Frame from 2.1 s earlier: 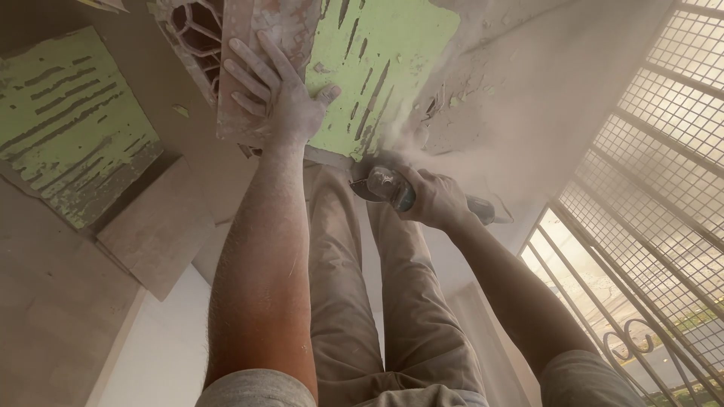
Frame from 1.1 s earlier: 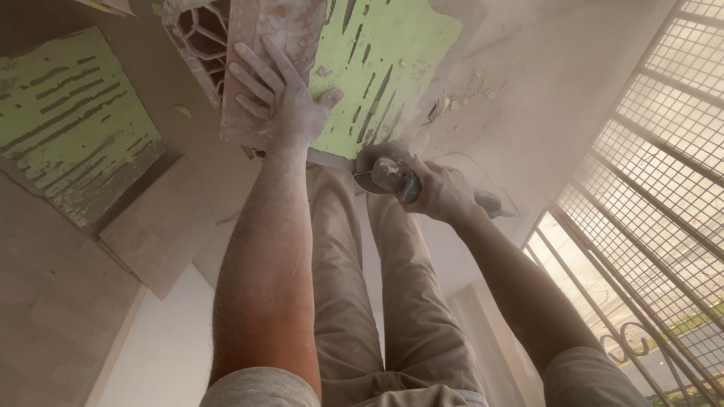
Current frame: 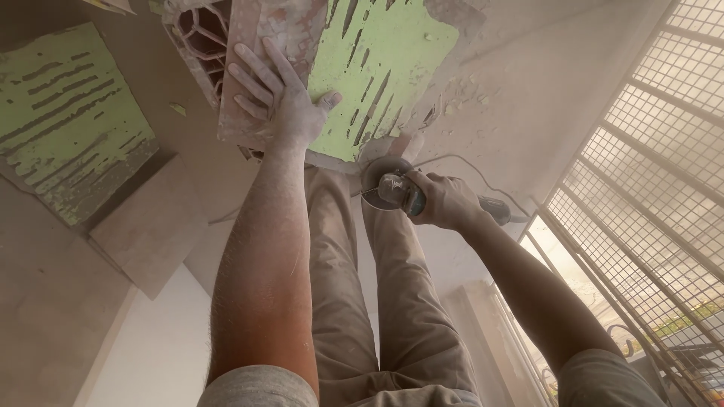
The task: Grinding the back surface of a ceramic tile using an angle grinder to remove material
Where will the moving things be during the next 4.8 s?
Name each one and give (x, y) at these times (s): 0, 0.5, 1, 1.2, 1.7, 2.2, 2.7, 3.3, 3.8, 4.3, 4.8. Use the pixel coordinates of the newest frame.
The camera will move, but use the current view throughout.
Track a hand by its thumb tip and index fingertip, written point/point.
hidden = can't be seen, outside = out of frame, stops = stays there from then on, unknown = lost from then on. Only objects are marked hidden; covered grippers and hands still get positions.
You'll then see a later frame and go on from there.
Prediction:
angle grinder: (421, 196) (424, 177) (423, 171) (426, 168) (430, 162) (433, 152) (440, 148) (430, 184) (447, 150) (447, 137) (452, 130)
right hand: (412, 213)/(405, 177) (414, 194)/(408, 156) (410, 190)/(405, 148) (415, 186)/(412, 141) (419, 180)/(417, 140) (423, 174)/(423, 135) (427, 169)/(431, 128) (421, 201)/(424, 169) (434, 172)/(440, 137) (435, 157)/(441, 124) (442, 152)/(450, 124)

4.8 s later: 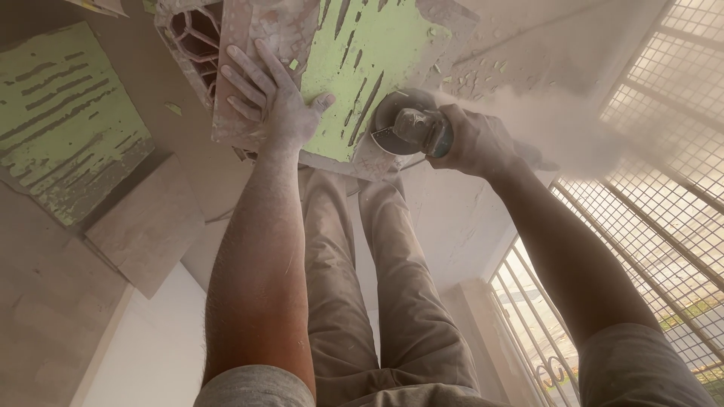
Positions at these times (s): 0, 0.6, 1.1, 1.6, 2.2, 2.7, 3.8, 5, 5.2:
angle grinder: (443, 133) (450, 126) (454, 121) (481, 108) (453, 122) (459, 110) (474, 93) (520, 49) (498, 104)
right hand: (433, 155)/(442, 126) (436, 150)/(445, 112) (438, 144)/(448, 103) (465, 135)/(475, 95) (437, 143)/(449, 106) (447, 134)/(458, 95) (456, 121)/(467, 75) (499, 83)/(529, 45) (489, 134)/(503, 93)

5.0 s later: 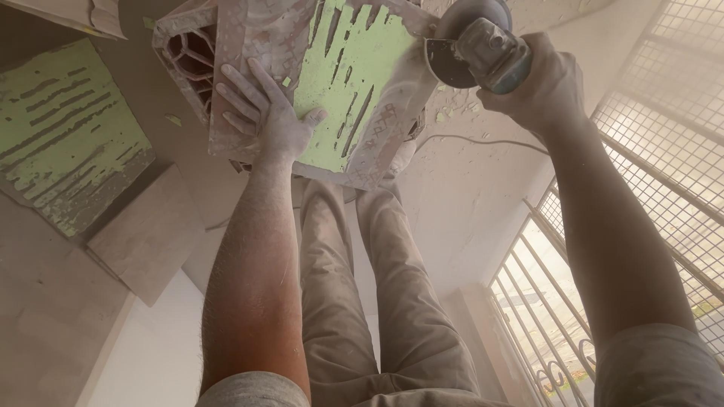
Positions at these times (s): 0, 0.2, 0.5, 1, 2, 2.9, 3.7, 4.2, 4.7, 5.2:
angle grinder: (505, 63) (486, 116) (447, 138) (466, 106) (458, 157) (376, 217) (392, 189) (388, 187) stops
ceramic tile with green coating: (329, 81) (329, 82) (331, 82) (328, 81) (327, 80) hidden (308, 94) (307, 91) stops
right hand: (485, 96)/(514, 60) (477, 145)/(490, 105) (438, 158)/(447, 122) (456, 133)/(459, 94) (442, 178)/(461, 144) (364, 231)/(362, 196) (386, 206)/(376, 172) (378, 206)/(373, 161) (370, 205)/(375, 161) (377, 201)/(371, 156)

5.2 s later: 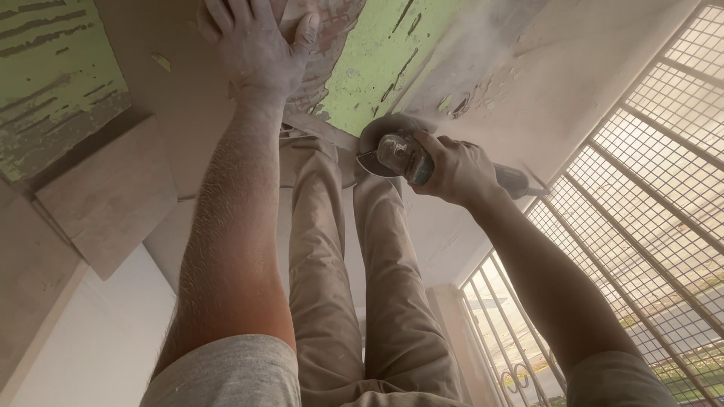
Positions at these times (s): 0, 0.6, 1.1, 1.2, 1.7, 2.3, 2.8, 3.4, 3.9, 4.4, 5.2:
angle grinder: (425, 163) (444, 144) (452, 134) (454, 131) (460, 120) (475, 106) (471, 134) (483, 96) (470, 115) (478, 97) (490, 81)
right hand: (413, 182)/(413, 131) (433, 164)/(425, 114) (441, 155)/(435, 102) (443, 154)/(437, 98) (449, 145)/(436, 76) (459, 131)/(462, 81) (456, 157)/(455, 108) (463, 123)/(472, 65) (453, 142)/(457, 84) (463, 125)/(470, 69) (472, 110)/(480, 53)

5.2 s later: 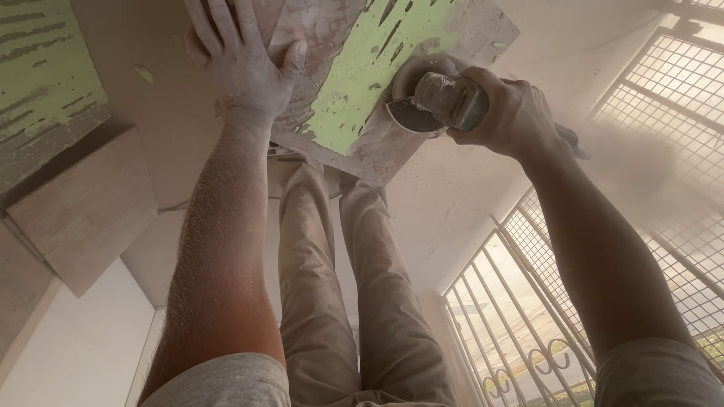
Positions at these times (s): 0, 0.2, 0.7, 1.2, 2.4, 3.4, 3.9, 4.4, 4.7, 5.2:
angle grinder: (471, 105) (473, 101) (480, 92) (492, 108) (455, 128) (403, 179) (411, 185) (475, 129) (518, 73) (558, 82)
ceramic tile with green coating: (346, 55) (346, 56) (346, 55) (345, 55) (344, 51) (346, 52) (344, 41) (351, 39) (365, 45) (368, 50)
left hand: (304, 36)/outside (304, 35)/outside (304, 37)/outside (304, 37)/outside (307, 33)/outside (307, 36)/outside (303, 41)/outside (340, 47)/outside (343, 50)/outside (348, 49)/outside
right hand: (454, 132)/(461, 79) (456, 128)/(466, 77) (464, 123)/(476, 68) (481, 138)/(488, 80) (445, 156)/(453, 111) (393, 206)/(389, 155) (407, 209)/(403, 167) (471, 142)/(455, 134) (514, 77)/(528, 63) (550, 117)/(575, 78)

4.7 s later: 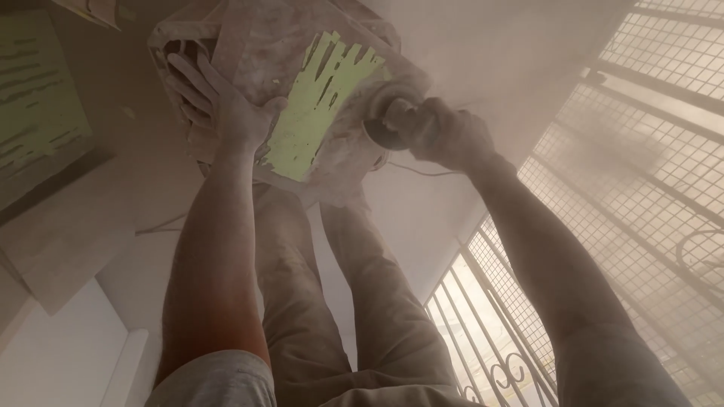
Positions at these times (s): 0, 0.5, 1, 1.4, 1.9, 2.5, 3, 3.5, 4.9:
angle grinder: (419, 124) (450, 132) (423, 198) (425, 181) (427, 172) (425, 165) (428, 156) (431, 166) (429, 144)
left hand: (288, 102)/(193, 56) (292, 101)/(194, 57) (323, 91)/(304, 42) (322, 84)/(264, 33) (320, 85)/(259, 28) (320, 94)/(263, 40) (321, 89)/(265, 35) (319, 88)/(259, 32) (323, 86)/(264, 26)
right hand: (413, 129)/(428, 117) (444, 159)/(464, 129) (422, 211)/(423, 189) (422, 197)/(420, 166) (425, 193)/(418, 153) (423, 183)/(420, 150) (426, 176)/(427, 141) (427, 185)/(428, 153) (425, 164)/(427, 131)

